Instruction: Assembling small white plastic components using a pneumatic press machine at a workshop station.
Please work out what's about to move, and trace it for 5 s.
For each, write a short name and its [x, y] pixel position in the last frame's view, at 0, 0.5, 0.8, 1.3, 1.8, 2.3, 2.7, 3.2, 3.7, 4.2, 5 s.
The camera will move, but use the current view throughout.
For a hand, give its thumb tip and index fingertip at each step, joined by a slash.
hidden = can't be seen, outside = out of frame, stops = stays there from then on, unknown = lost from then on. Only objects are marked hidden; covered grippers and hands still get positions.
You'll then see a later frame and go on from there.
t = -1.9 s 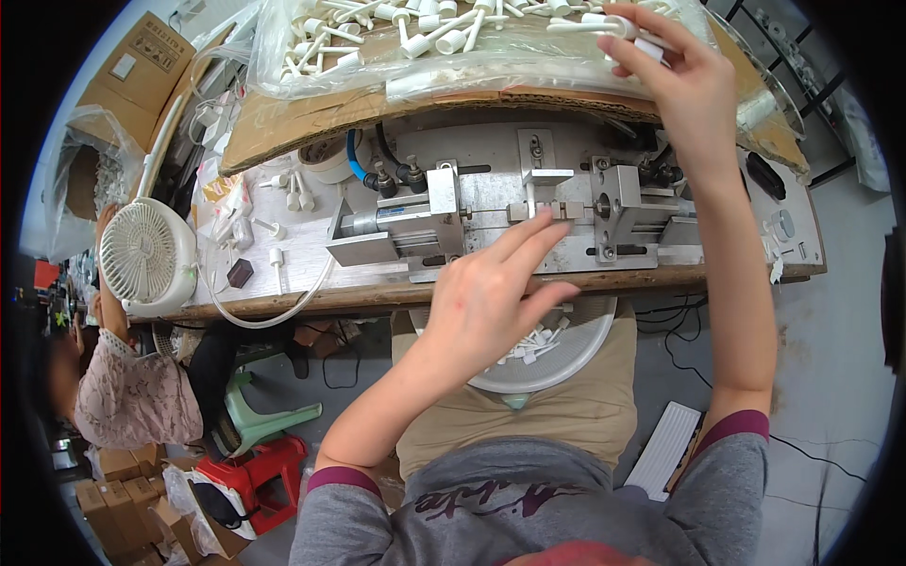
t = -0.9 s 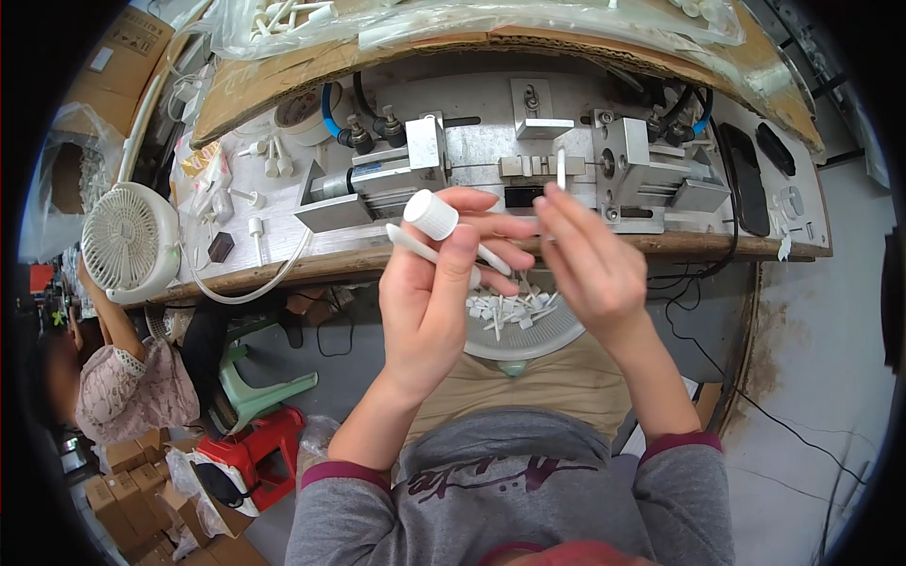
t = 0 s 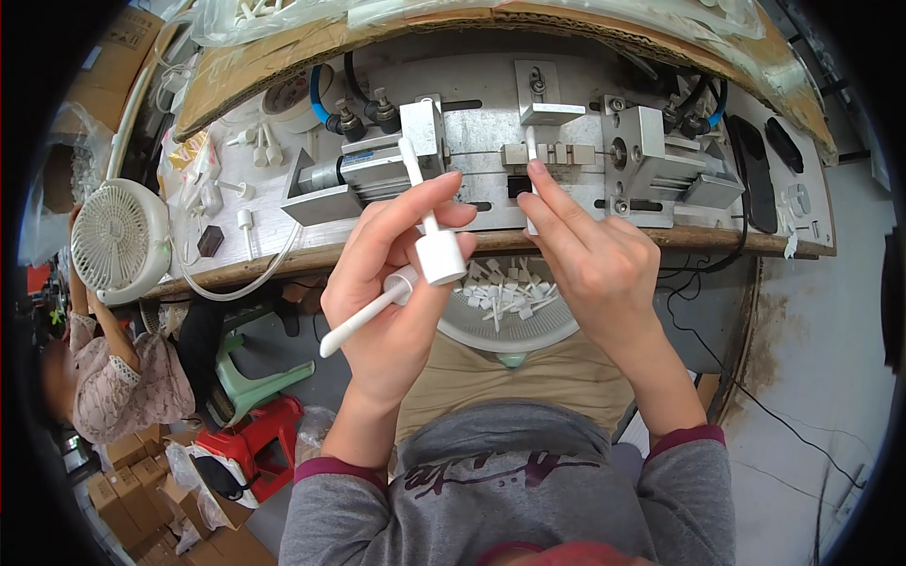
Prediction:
white plastic nozzle: [531, 177] [529, 172] [532, 202] hidden hidden hidden hidden hidden hidden hidden hidden
white plastic nozzle: [430, 226] [456, 224] [499, 258] [560, 203] [530, 146] [533, 176] hidden hidden hidden hidden hidden
white plastic nozzle: [371, 311] [380, 310] [421, 287] [441, 267] [463, 199] [516, 188] [528, 143] [524, 160] hidden hidden hidden
white plastic nozzle: hidden hidden hidden hidden hidden hidden outside [484, 45] [534, 226] [534, 142] hidden
white plastic nozzle: hidden hidden hidden hidden hidden hidden hidden [553, 76] [654, 127] [651, 200] [485, 261]
white plastic nozzle: hidden hidden hidden hidden hidden hidden hidden [608, 104] [699, 165] [677, 244] [639, 336]
white plastic nozzle: hidden hidden hidden hidden hidden hidden hidden outside [662, 73] [694, 153] [603, 252]
left hand: [464, 243]/[432, 167] [473, 243]/[396, 143] [513, 266]/[459, 166] [505, 240]/[478, 162] [467, 278]/[451, 178] [511, 249]/[517, 208] [534, 229]/[533, 197] [516, 189]/[484, 84] [538, 309]/[527, 224] [535, 233]/[541, 195] [536, 349]/[519, 322]
right hand: [549, 233]/[534, 199] [530, 248]/[523, 200] [526, 301]/[518, 256] [559, 261]/[551, 229] [546, 229]/[539, 201] outside outside [583, 77]/[560, 29] [650, 139]/[643, 99] [646, 208]/[657, 175] [583, 290]/[593, 265]

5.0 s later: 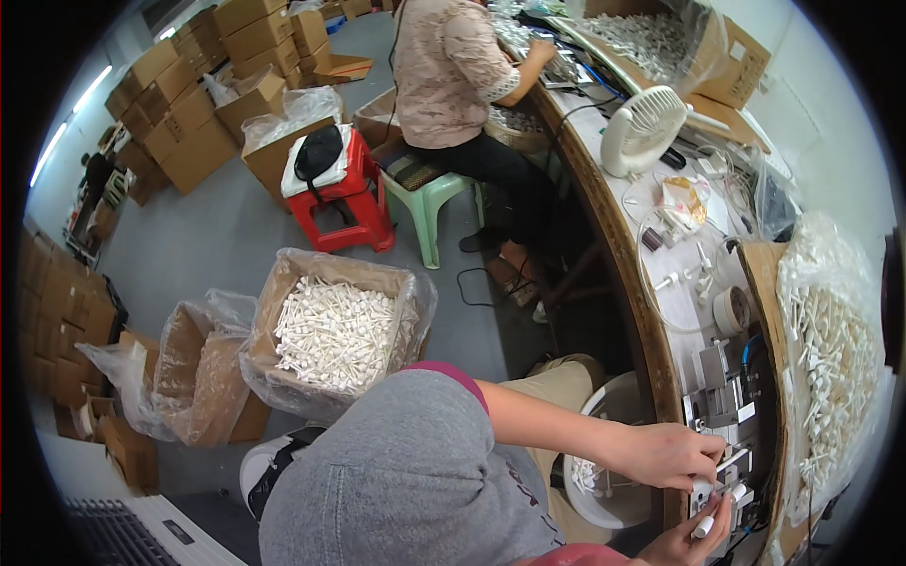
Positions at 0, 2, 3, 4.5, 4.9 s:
white plastic nozzle: [731, 460] [708, 465] [724, 463] [732, 455] [719, 464]
white plastic nozzle: [704, 526] [680, 523] [682, 519] [687, 515] [706, 490]
white plastic nozzle: [736, 494] [697, 509] [710, 501] [716, 519] [731, 503]
left hand: [687, 493]/[704, 481] [665, 485]/[679, 478] [683, 485]/[692, 477] [687, 468]/[702, 464] [682, 497]/[710, 490]
right hand: [718, 496]/[728, 494] [683, 511]/[695, 506] [693, 503]/[706, 502] [686, 501]/[702, 508] [701, 492]/[719, 492]

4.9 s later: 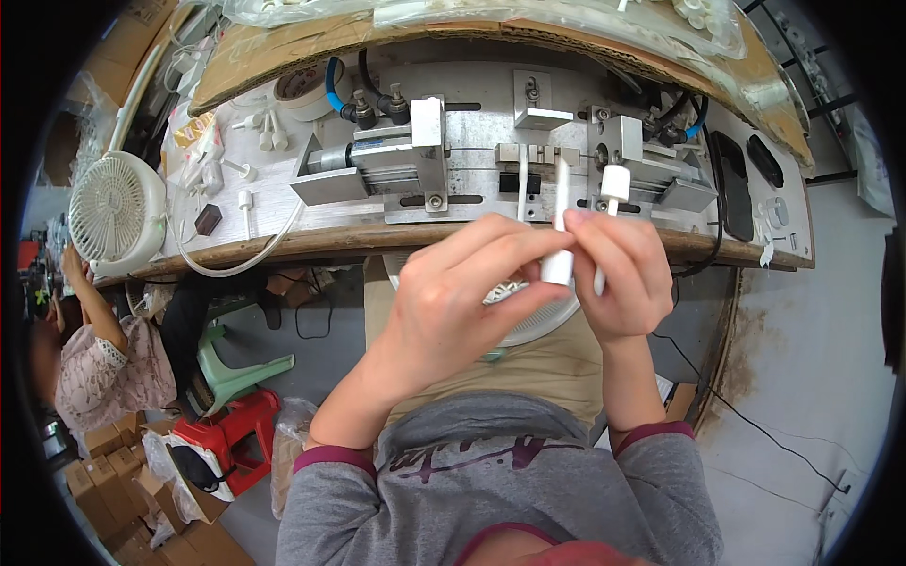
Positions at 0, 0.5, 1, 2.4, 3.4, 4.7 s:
white plastic nozzle: [559, 233] [523, 146] hidden hidden hidden hidden
white plastic nozzle: [610, 212] [623, 244] [520, 167] [511, 267] hidden hidden
white plastic nozzle: hidden hidden hidden outside [527, 144] hidden
white plastic nozzle: hidden hidden hidden outside [610, 189] [527, 142]
white plastic nozzle: hidden hidden hidden hidden [626, 273] [661, 190]
left hand: [546, 287]/[559, 237] [521, 227]/[526, 198] [522, 234]/[530, 193] [540, 183]/[501, 68] [518, 220]/[519, 202] [516, 222]/[525, 195]
right hand: [567, 226]/[577, 213] [618, 244]/[623, 222] outside outside [609, 247]/[591, 206] [725, 203]/[666, 143]

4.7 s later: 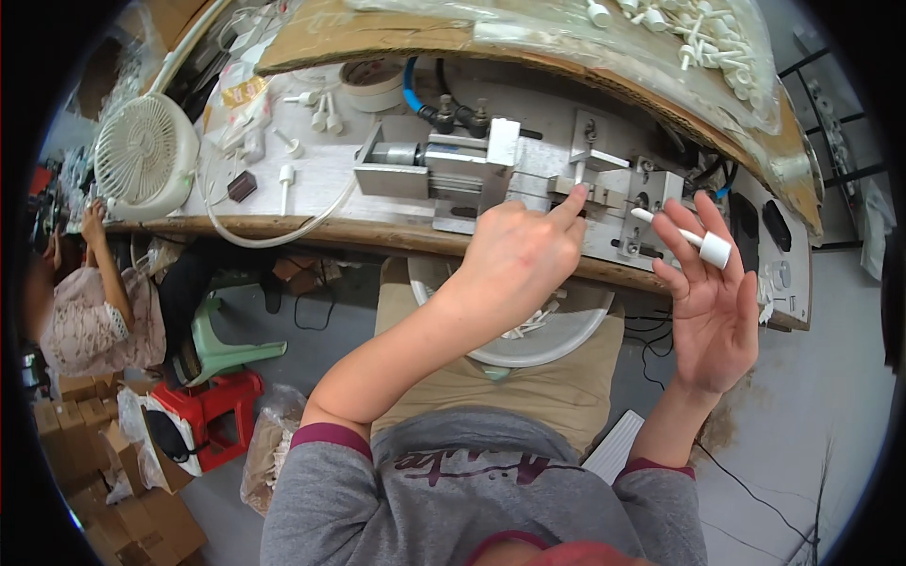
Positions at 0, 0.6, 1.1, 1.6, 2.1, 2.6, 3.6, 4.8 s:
white plastic nozzle: [579, 175] [554, 245] hidden hidden hidden hidden hidden hidden
white plastic nozzle: [691, 239] [595, 212] [575, 174] hidden hidden hidden hidden hidden
white plastic nozzle: hidden hidden [628, 29] [567, 181] [576, 176] hidden hidden hidden
white plastic nozzle: hidden hidden hidden hidden [645, 16] [644, 76] [605, 272] [581, 300]
left hand: [554, 247]/[567, 224] [623, 5]/outside [620, 49]/[603, 31] [553, 254]/[566, 227] [553, 250]/[562, 228] [561, 319]/[610, 259] [580, 315]/[610, 287] [527, 372]/[547, 349]
right hand: [744, 257]/[701, 198] [601, 259]/[598, 229] [577, 256]/[580, 238] outside [660, 23]/[662, 5] [822, 259]/[821, 258] [627, 255]/[627, 251] [589, 270]/[597, 271]

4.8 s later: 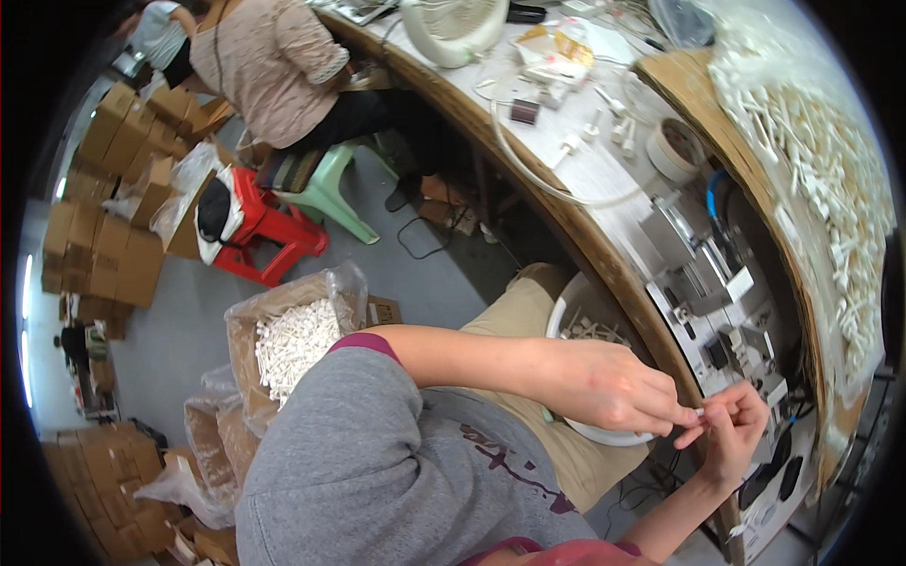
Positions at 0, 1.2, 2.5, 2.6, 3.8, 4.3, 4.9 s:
white plastic nozzle: [699, 413] [718, 389] [703, 340] [710, 328] [726, 365] [732, 337] [731, 333]
left hand: [640, 432]/[666, 427] [665, 413]/[682, 406] [643, 383]/[664, 366] [651, 374]/[669, 359] [687, 388]/[711, 375] [683, 370]/[704, 360] [683, 370]/[700, 360]
right hand: [712, 399]/[711, 404] [561, 413]/[569, 385] [585, 403]/[593, 379] [620, 392]/[628, 371] [796, 187]/[819, 157] [824, 266]/[844, 242] [820, 277]/[829, 273]

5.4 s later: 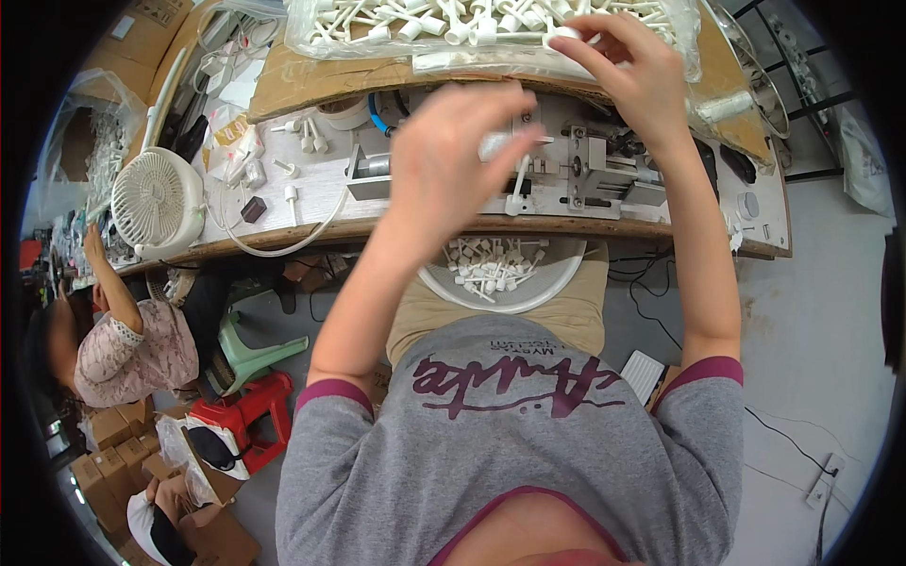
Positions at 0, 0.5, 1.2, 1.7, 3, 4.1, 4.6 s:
white plastic nozzle: [563, 38] [524, 200] hidden hidden hidden hidden hidden
white plastic nozzle: hidden [510, 36] [504, 153] [513, 158] hidden hidden hidden
white plastic nozzle: hidden hidden hidden [604, 34] [517, 186] hidden hidden
white plastic nozzle: hidden hidden hidden hidden [598, 38] [519, 158] [515, 191]
white plastic nozzle: hidden hidden hidden hidden hidden [604, 52] [532, 192]
left hand: [533, 136]/[531, 102] [501, 51]/[494, 38] [500, 201]/[510, 164] [514, 217]/[515, 195] [579, 26]/[577, 21] [517, 214]/[520, 194] [528, 86]/[507, 58]
right hand: [567, 47]/[572, 23] [519, 235]/[526, 213] [514, 199]/[517, 158] [603, 38]/[600, 23] [525, 224]/[523, 203] [585, 57]/[598, 48] [537, 225]/[536, 205]

